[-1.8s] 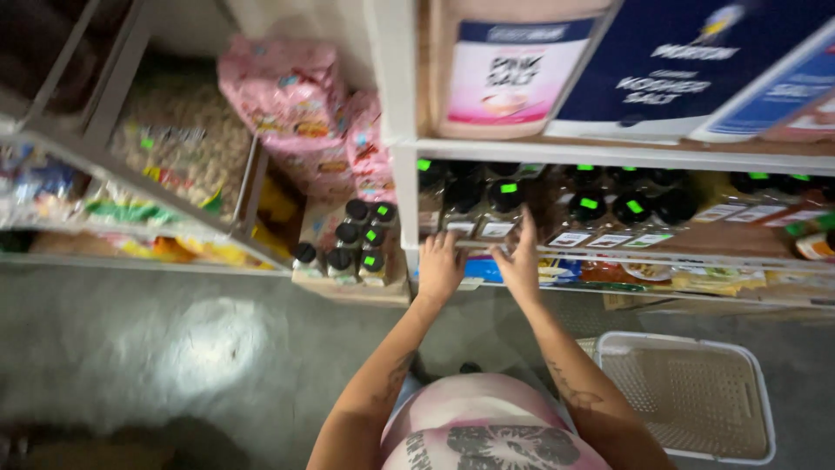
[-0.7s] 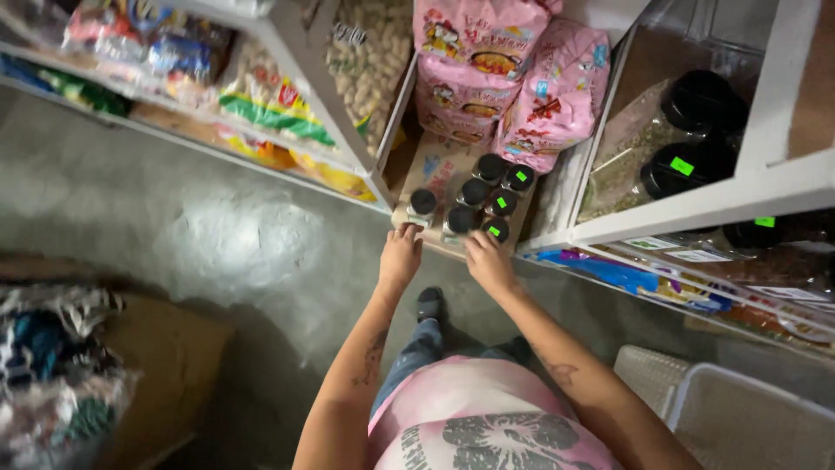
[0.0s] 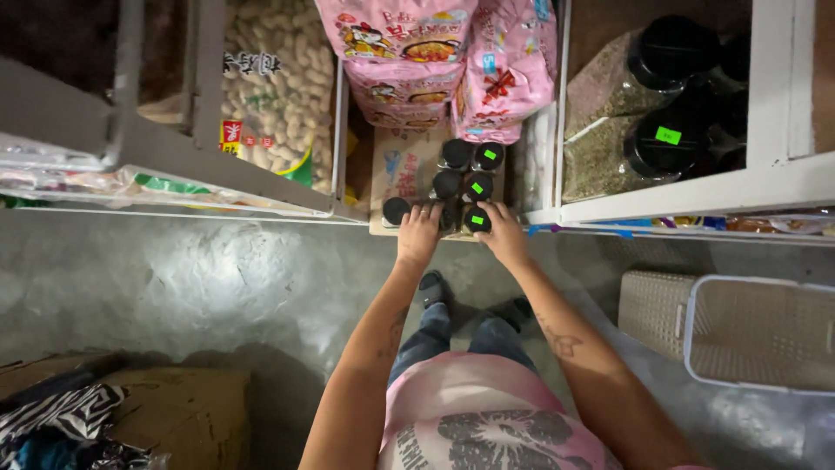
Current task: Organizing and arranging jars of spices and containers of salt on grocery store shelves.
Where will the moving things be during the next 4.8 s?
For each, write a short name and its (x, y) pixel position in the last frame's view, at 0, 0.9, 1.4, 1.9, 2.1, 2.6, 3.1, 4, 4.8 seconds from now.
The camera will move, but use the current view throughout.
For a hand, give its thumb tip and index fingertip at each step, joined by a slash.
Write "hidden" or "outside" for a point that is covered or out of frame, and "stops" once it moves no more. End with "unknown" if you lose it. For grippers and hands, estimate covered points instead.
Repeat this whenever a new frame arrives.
yellow spice jar with black lid: (476, 222) (469, 258) (472, 250) (593, 292) (718, 304) outside outside outside outside
thyme jar with black lid: (446, 218) (446, 236) (447, 207) (464, 214) stops
left hand: (440, 232)/(440, 204) (443, 244)/(446, 223) (437, 231)/(452, 193) (591, 301)/(584, 253) (718, 291)/(706, 256) outside outside outside (724, 274)/(709, 274)
right hand: (476, 235)/(481, 202) (468, 270)/(477, 241) (469, 260)/(485, 235) (623, 288)/(634, 250) (795, 294)/(796, 265) outside outside outside (747, 266)/(754, 246)

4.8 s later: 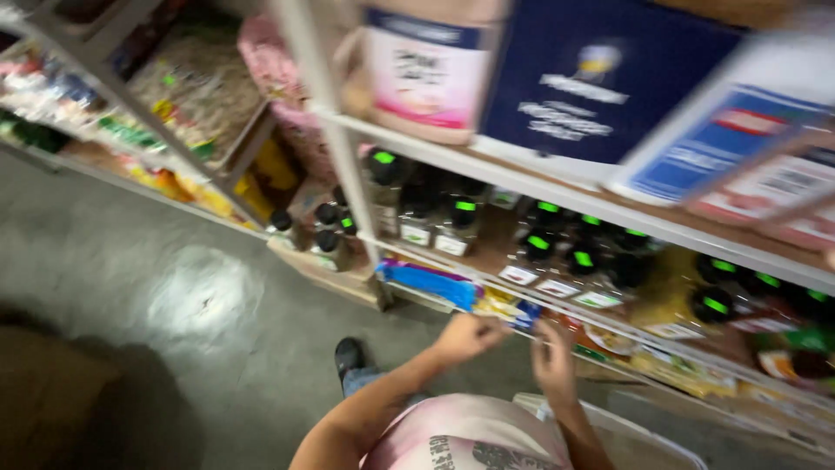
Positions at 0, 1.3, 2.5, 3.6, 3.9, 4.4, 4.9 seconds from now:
brown spice jar with black lid: hidden (390, 212) (327, 182) (658, 390) (771, 452) (829, 354) (787, 331)
left hand: (507, 334)/(502, 336) (350, 235)/(356, 213) (342, 203)/(338, 187) (627, 389)/(627, 359) (689, 446)/(726, 384) (693, 325)/(664, 281) (683, 322)/(661, 277)
right hand: (536, 339)/(542, 321) (379, 218)/(418, 204) (340, 152)/(359, 156) (617, 398)/(672, 382) (691, 442)/(745, 421) (752, 346)/(828, 326) (728, 340)/(770, 320)

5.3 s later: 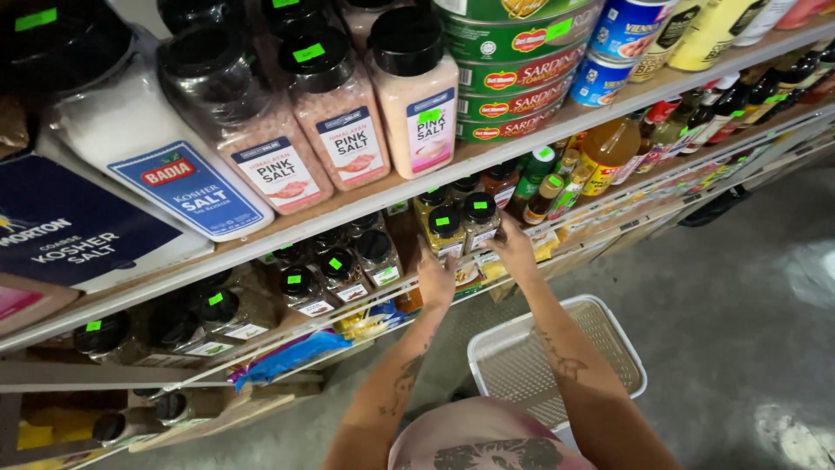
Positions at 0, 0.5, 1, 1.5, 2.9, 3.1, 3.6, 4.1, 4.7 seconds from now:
red spice jar with black lid: (181, 394) (181, 394) (181, 394) (181, 394) outside (232, 426) (365, 365) (502, 307) (522, 217)
left hand: (454, 253)/(417, 235) (457, 256)/(420, 239) (418, 350)/(416, 328) (205, 453)/(185, 435) (170, 455)/(194, 424) (196, 414)/(226, 387) (371, 388)/(349, 346) (508, 338)/(474, 283) (459, 263)/(433, 260)
right hand: (478, 241)/(492, 208) (479, 245)/(492, 212) (472, 303)/(478, 300) (203, 460)/(193, 453) (188, 430)/(193, 415) (229, 413)/(239, 375) (366, 400)/(390, 344) (490, 325)/(531, 296) (498, 237)/(546, 198)

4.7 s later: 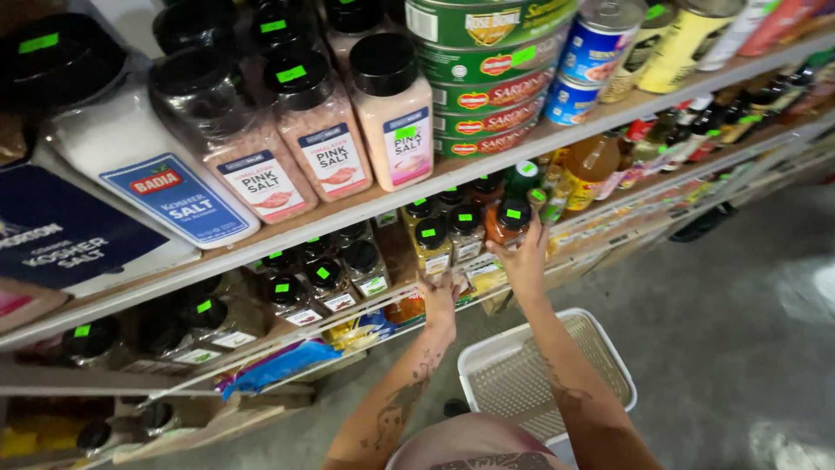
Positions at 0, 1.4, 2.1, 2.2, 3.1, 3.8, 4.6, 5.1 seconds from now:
thyme jar with black lid: (170, 418) (170, 418) (170, 418) (170, 418) (167, 447) outside outside (328, 400)
parsley jar with black lid: (130, 403) (130, 403) (130, 403) (130, 403) (130, 403) (135, 401) (213, 445) (360, 370)
left hand: (447, 271)/(423, 267) (429, 260)/(427, 258) (281, 430)/(286, 416) (259, 447)/(260, 436) (162, 458)/(153, 445) outside outside/(202, 464) (302, 399)/(331, 396)
right hand: (485, 245)/(533, 206) (487, 263)/(495, 250) (284, 448)/(271, 441) outside/(225, 465) (145, 434)/(162, 418) (156, 433)/(124, 405) (215, 421)/(218, 397) (354, 317)/(362, 307)

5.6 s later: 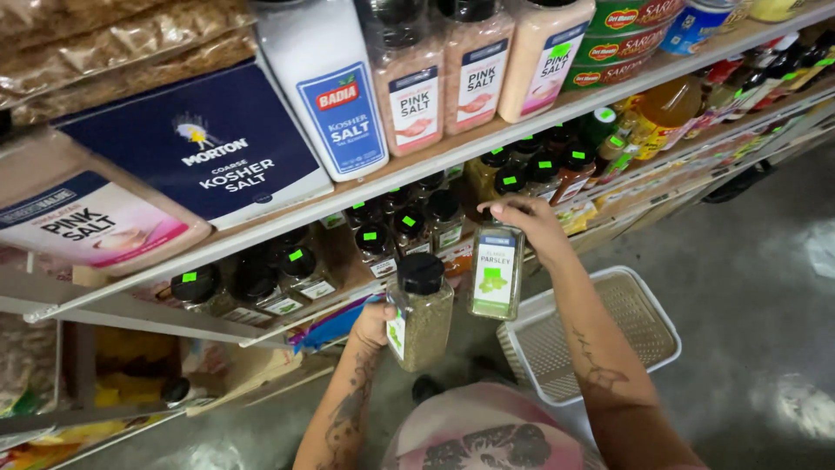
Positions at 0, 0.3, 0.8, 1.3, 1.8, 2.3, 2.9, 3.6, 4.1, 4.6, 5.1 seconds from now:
thyme jar with black lid: (419, 312) (440, 285) (500, 260) (509, 234) (502, 230) (507, 228) (459, 286) outside outside outside outside
parsley jar with black lid: (496, 268) (504, 246) (509, 176) (508, 173) hidden hidden hidden hidden hidden hidden hidden
dried herb jar with black lid: (184, 393) (184, 393) (184, 393) (184, 393) (184, 393) (184, 393) (184, 393) (184, 393) (184, 393) (204, 428) (147, 434)
left hand: (388, 313)/(438, 279) (423, 280)/(434, 276) (485, 258)/(474, 214) (492, 237)/(487, 199) (488, 232)/(486, 210) (498, 233)/(499, 211) (454, 287)/(464, 261) (275, 454)/(256, 417) outside/(219, 461) outside/(200, 456) outside/(173, 438)
right hand: (496, 211)/(486, 211) (517, 218)/(509, 199) (522, 202)/(536, 165) (511, 187)/(508, 153) (494, 175)/(493, 149) (478, 174)/(477, 160) (463, 202)/(461, 192) (260, 457)/(228, 432) (182, 410)/(176, 396) (195, 439)/(172, 419) (121, 449)/(118, 426)

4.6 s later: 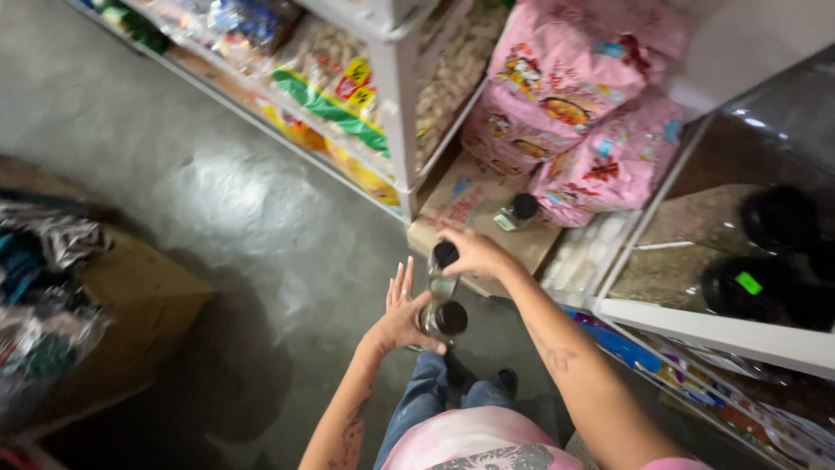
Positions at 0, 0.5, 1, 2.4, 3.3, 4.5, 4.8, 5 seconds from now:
thyme jar with black lid: (441, 322) (464, 312) (462, 332) outside (687, 429) (682, 429) (687, 430) (696, 438)
dried herb jar with black lid: (444, 265) (453, 251) (465, 258) (666, 407) (687, 350) (683, 356) (684, 353) (691, 362)
green herb jar with black lid: (517, 211) (517, 211) (510, 194) (796, 453) outside (792, 294) (807, 297) (786, 291)
left hand: (442, 353)/(442, 293) (457, 346)/(473, 281) (452, 375)/(466, 297) outside/(671, 463) outside/(708, 402) outside/(702, 406) outside/(706, 406) outside/(713, 413)
right hand: (446, 274)/(440, 237) (450, 251)/(454, 227) (493, 199)/(516, 179) outside/(819, 453) (822, 332)/outside (828, 280)/(830, 267) (821, 292)/outside (813, 279)/(822, 262)

